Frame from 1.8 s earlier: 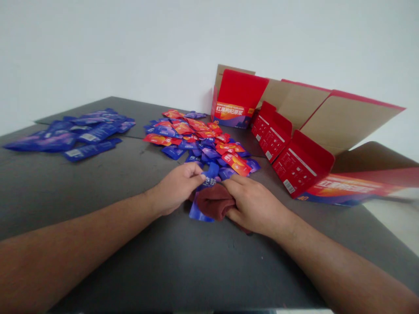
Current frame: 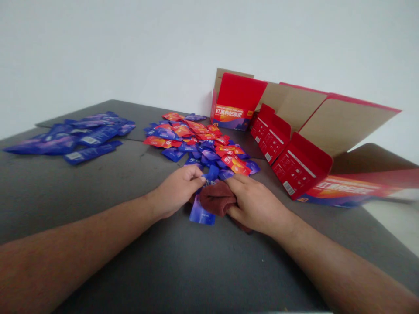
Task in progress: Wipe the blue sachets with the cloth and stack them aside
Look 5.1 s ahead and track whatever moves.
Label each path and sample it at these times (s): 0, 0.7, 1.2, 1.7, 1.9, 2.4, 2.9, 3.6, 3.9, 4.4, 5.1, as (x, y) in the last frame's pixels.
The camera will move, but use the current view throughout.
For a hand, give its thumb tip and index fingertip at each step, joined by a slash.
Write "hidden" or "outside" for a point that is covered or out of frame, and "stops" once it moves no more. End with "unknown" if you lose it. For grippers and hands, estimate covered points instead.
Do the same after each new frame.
reddish-brown cloth: (217, 198) (219, 196) (214, 208) (218, 195) (214, 207) (217, 198) (218, 197) (218, 197) (220, 191) (215, 203) (214, 205)

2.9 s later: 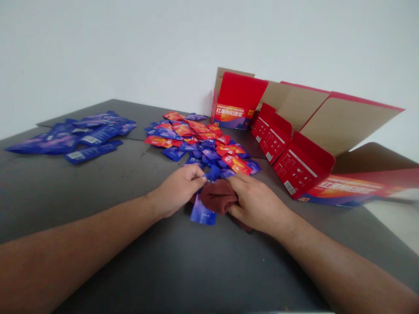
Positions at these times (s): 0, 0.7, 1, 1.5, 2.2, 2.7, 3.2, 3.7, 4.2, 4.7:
reddish-brown cloth: (219, 196) (219, 197) (221, 191) (216, 202) (215, 204) (216, 200) (218, 196) (215, 205) (218, 196) (218, 198)

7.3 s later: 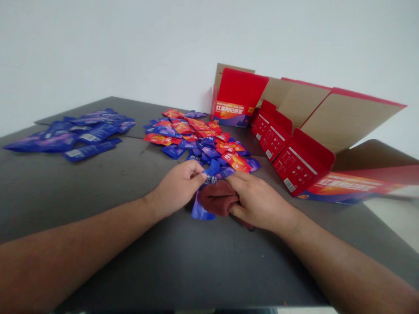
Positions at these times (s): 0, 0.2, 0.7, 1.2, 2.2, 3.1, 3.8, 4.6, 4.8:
reddish-brown cloth: (218, 198) (216, 203) (219, 195) (215, 206) (224, 185) (213, 210) (214, 211) (217, 202) (224, 184)
right hand: (230, 202)/(226, 195) (230, 205)/(224, 198) (231, 201)/(226, 194) (230, 202)/(226, 196) (233, 189)/(232, 183) (226, 209)/(223, 202) (227, 209)/(222, 200) (231, 200)/(229, 195) (234, 193)/(232, 187)

